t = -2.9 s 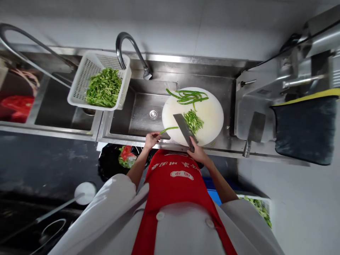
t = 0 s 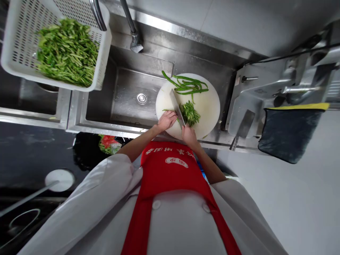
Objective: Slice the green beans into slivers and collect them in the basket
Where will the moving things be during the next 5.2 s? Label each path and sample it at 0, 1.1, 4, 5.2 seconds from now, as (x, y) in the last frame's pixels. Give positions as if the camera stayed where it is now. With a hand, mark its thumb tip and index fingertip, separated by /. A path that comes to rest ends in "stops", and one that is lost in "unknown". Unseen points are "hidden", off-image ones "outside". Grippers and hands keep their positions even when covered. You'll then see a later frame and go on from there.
steel cleaver: (177, 107) (175, 104) (177, 123) (171, 121)
long green bean: (169, 79) (169, 79) (162, 111) (157, 118)
left hand: (177, 120)/(178, 119) (170, 112)/(173, 112) (152, 105)/(155, 105) (145, 124)/(146, 122)
right hand: (184, 127)/(185, 129) (182, 123)/(182, 124) (181, 143)/(185, 130) (169, 143)/(175, 134)

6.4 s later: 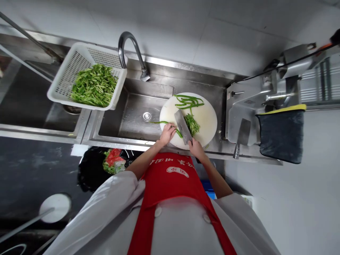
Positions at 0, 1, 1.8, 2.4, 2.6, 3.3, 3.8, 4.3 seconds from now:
steel cleaver: (183, 126) (177, 123) (176, 121) (181, 124) (180, 124) (183, 124) (179, 123) (184, 127)
long green bean: (168, 123) (166, 122) (166, 122) (170, 124) (170, 124) (172, 125) (171, 125) (177, 128)
right hand: (190, 141)/(190, 140) (185, 140)/(186, 140) (183, 136)/(183, 136) (190, 140)/(190, 141) (189, 140)/(188, 140) (191, 140)/(191, 140) (186, 139)/(186, 140) (193, 142)/(194, 142)

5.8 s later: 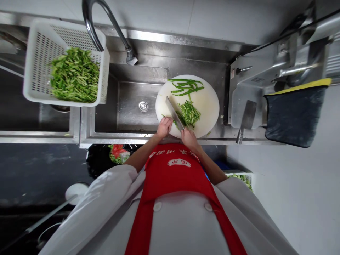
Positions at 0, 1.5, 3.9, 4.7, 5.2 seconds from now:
steel cleaver: (174, 113) (173, 114) (188, 118) (171, 121) (168, 126)
long green bean: (168, 118) (173, 124) hidden hidden hidden
long green bean: hidden hidden (180, 92) (153, 128) (153, 129)
left hand: (172, 123)/(175, 121) (171, 125)/(173, 123) (170, 96)/(169, 94) (146, 131)/(146, 130) (148, 131)/(147, 130)
right hand: (183, 132)/(184, 132) (183, 131)/(184, 131) (197, 137)/(195, 134) (177, 144)/(176, 133) (174, 147)/(173, 136)

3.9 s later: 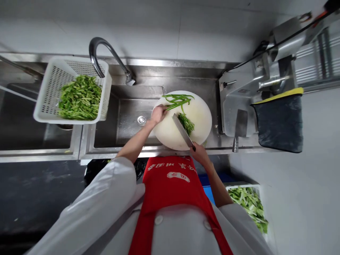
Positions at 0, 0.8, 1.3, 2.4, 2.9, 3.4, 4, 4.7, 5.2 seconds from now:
steel cleaver: (182, 130) (166, 133) (164, 139) (177, 134) (180, 132) (174, 129) (169, 125) (170, 123) (167, 120)
long green bean: (173, 106) (149, 140) (149, 142) (159, 132) (166, 130) (165, 126) (164, 125) (163, 123) (162, 121)
left hand: (164, 110)/(163, 109) (142, 144)/(142, 143) (144, 144)/(144, 143) (151, 121)/(151, 121) (171, 134)/(172, 132) (173, 137)/(176, 136) (173, 136)/(175, 135) (169, 132)/(172, 131) (169, 131)/(172, 131)
right hand: (192, 148)/(190, 145) (173, 156)/(172, 145) (170, 159)/(169, 148) (183, 155)/(183, 148) (188, 148)/(189, 149) (187, 146)/(188, 146) (181, 142)/(182, 142) (180, 141)/(182, 142) (176, 137)/(178, 138)

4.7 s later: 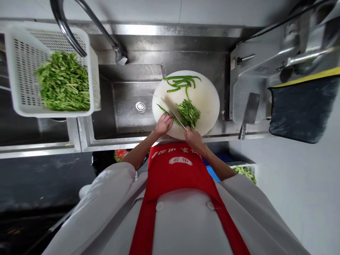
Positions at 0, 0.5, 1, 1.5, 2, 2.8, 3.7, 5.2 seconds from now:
steel cleaver: (173, 112) (170, 109) (174, 114) (170, 110) (171, 112) (165, 113) (168, 118) (170, 125)
long green bean: (166, 112) (164, 110) (168, 116) (167, 115) (166, 115) (169, 122) hidden hidden
left hand: (173, 122)/(175, 121) (173, 121)/(175, 121) (173, 121)/(174, 120) (173, 121)/(175, 120) (173, 121)/(175, 120) (167, 122)/(169, 120) (168, 123)/(170, 121) (171, 77)/(172, 85)
right hand: (186, 132)/(187, 132) (182, 128)/(183, 128) (188, 133)/(189, 133) (184, 130)/(185, 130) (183, 128)/(183, 128) (178, 131)/(180, 129) (183, 132)/(183, 132) (185, 137)/(186, 138)

